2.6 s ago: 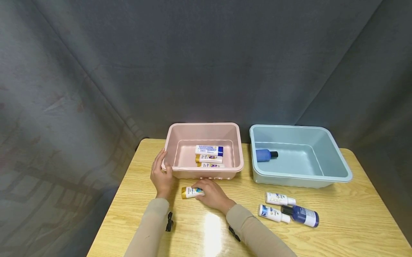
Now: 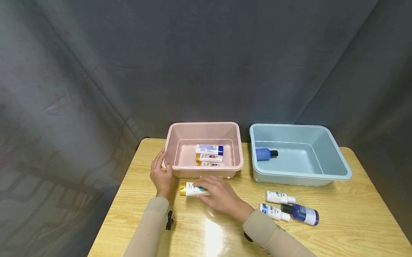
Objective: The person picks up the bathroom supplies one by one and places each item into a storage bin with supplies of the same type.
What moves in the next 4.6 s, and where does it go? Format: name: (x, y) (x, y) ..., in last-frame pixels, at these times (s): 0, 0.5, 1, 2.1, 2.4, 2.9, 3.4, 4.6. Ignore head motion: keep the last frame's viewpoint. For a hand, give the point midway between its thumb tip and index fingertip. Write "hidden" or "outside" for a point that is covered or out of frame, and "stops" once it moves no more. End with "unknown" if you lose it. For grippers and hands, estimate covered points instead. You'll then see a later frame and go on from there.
white tube with gold cap: (195, 189) (194, 184) (196, 176) (198, 160) (199, 155) (206, 150) (215, 149) (214, 147)
right hand: (196, 192) (195, 187) (197, 179) (199, 162) (201, 158) (209, 152) (217, 150) (216, 148)

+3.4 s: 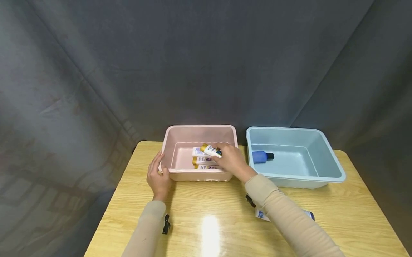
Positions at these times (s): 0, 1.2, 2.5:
white tube with gold cap: (212, 151) (212, 150) (208, 164)

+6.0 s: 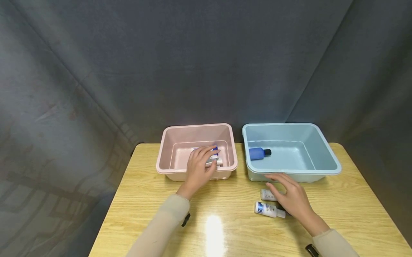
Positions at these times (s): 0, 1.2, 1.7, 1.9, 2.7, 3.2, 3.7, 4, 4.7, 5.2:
left hand: (220, 156) (255, 162) stops
right hand: (271, 183) (289, 196) (290, 201) (290, 204) (274, 209) (265, 209) stops

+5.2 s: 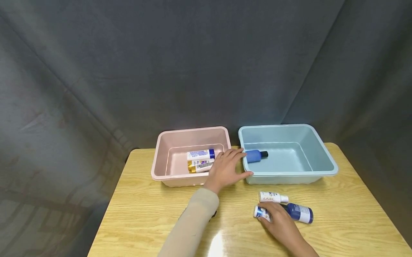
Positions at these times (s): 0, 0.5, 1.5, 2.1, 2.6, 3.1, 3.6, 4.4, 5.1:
small white bottle with blue label: (264, 213) (263, 215) (266, 212) (268, 207) (270, 202) (271, 198) (267, 189) (274, 163) (272, 152)
right hand: (262, 214) (261, 216) (262, 212) (263, 205) (267, 201) (267, 196) (264, 185) (271, 161) (269, 151)

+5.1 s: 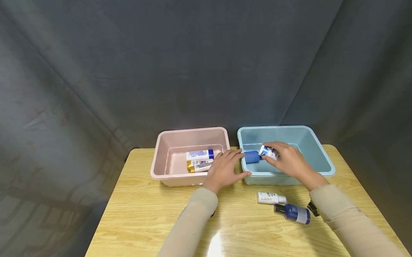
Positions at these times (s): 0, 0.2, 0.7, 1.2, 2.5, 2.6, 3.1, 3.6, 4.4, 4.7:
small white bottle with blue label: (270, 153) (270, 152) (268, 153) (266, 157) (263, 169) stops
right hand: (268, 152) (268, 151) (266, 153) (264, 157) (267, 154) (268, 154) (278, 154) (287, 157) (293, 170) (296, 176)

